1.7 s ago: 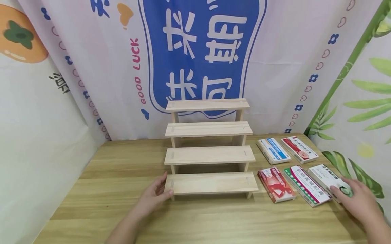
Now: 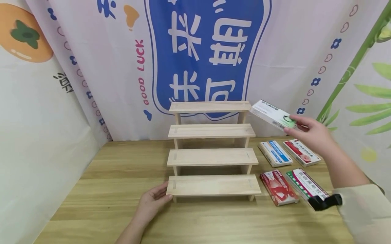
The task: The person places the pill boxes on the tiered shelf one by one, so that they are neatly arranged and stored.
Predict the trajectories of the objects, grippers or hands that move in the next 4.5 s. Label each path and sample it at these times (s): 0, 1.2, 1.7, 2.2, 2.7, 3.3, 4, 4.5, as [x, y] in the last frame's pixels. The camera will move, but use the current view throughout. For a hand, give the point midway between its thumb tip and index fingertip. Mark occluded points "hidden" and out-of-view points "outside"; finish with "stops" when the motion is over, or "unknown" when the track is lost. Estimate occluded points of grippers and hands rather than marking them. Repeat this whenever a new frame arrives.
white pill box with green logo: [273, 115] [203, 105] [200, 103] stops
right hand: [280, 122] [209, 106] [209, 104] [215, 102] [245, 115] [286, 150] [310, 187] [310, 196]

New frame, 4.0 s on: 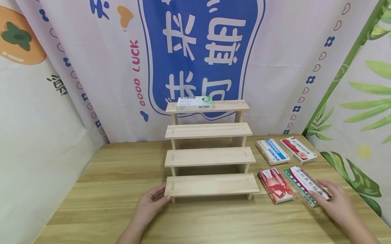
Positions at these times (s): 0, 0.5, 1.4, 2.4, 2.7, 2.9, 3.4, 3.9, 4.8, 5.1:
white pill box with magenta and green stripes: [306, 186] [306, 186] [302, 158] [254, 111] [242, 109] [236, 108] [235, 104] [230, 103] stops
right hand: [307, 184] [307, 193] [305, 167] [258, 118] [246, 114] [242, 113] [244, 106] [241, 103] [256, 110] [263, 125]

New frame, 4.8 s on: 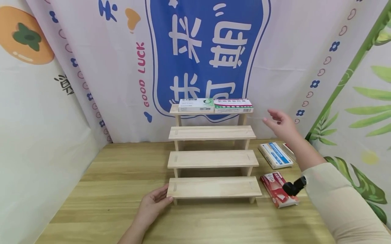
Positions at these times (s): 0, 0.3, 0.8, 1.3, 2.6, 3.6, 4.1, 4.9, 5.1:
red pill box: [279, 190] [279, 190] [279, 190] [278, 189] [280, 188] [287, 148] [247, 134] [202, 132] [198, 133]
right hand: [259, 113] [267, 129] [276, 158] [276, 182] [280, 193] [289, 153] [253, 137] [205, 133] [201, 134]

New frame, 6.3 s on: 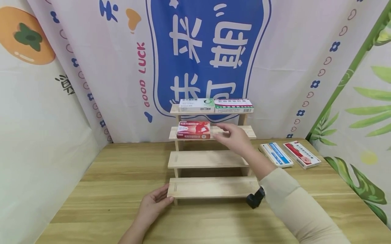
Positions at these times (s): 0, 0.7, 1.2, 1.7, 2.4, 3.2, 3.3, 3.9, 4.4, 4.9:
white pill box with red band: [302, 155] [301, 153] [301, 153] [301, 153] [301, 155] [299, 140] [294, 138] [259, 135] [241, 136] [234, 131]
right hand: [209, 130] [273, 137] [300, 149] [305, 159] [304, 164] [305, 148] [302, 146] [269, 142] [251, 140] [245, 134]

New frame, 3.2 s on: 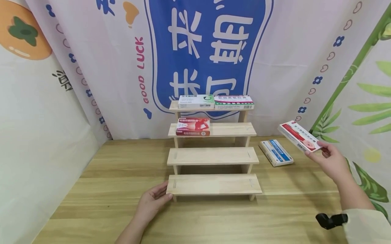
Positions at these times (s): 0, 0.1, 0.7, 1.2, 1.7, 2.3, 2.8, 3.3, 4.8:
white pill box with red band: [300, 137] [295, 135] [259, 132] [241, 133] [234, 128] stops
blue and white pill box: [276, 152] [276, 152] [276, 152] [276, 152] [276, 152] [276, 152] [276, 152] [274, 152] [285, 143]
right hand: [306, 146] [303, 144] [269, 140] [251, 137] [245, 131] [244, 128] [265, 139] [272, 151] [289, 149]

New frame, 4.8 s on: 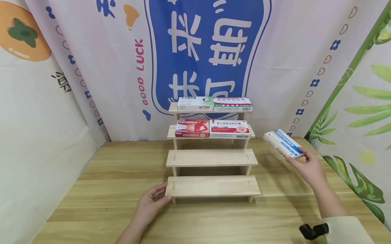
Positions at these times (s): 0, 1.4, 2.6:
blue and white pill box: [283, 144] [207, 155] [192, 157]
right hand: [287, 151] [219, 159] [202, 161]

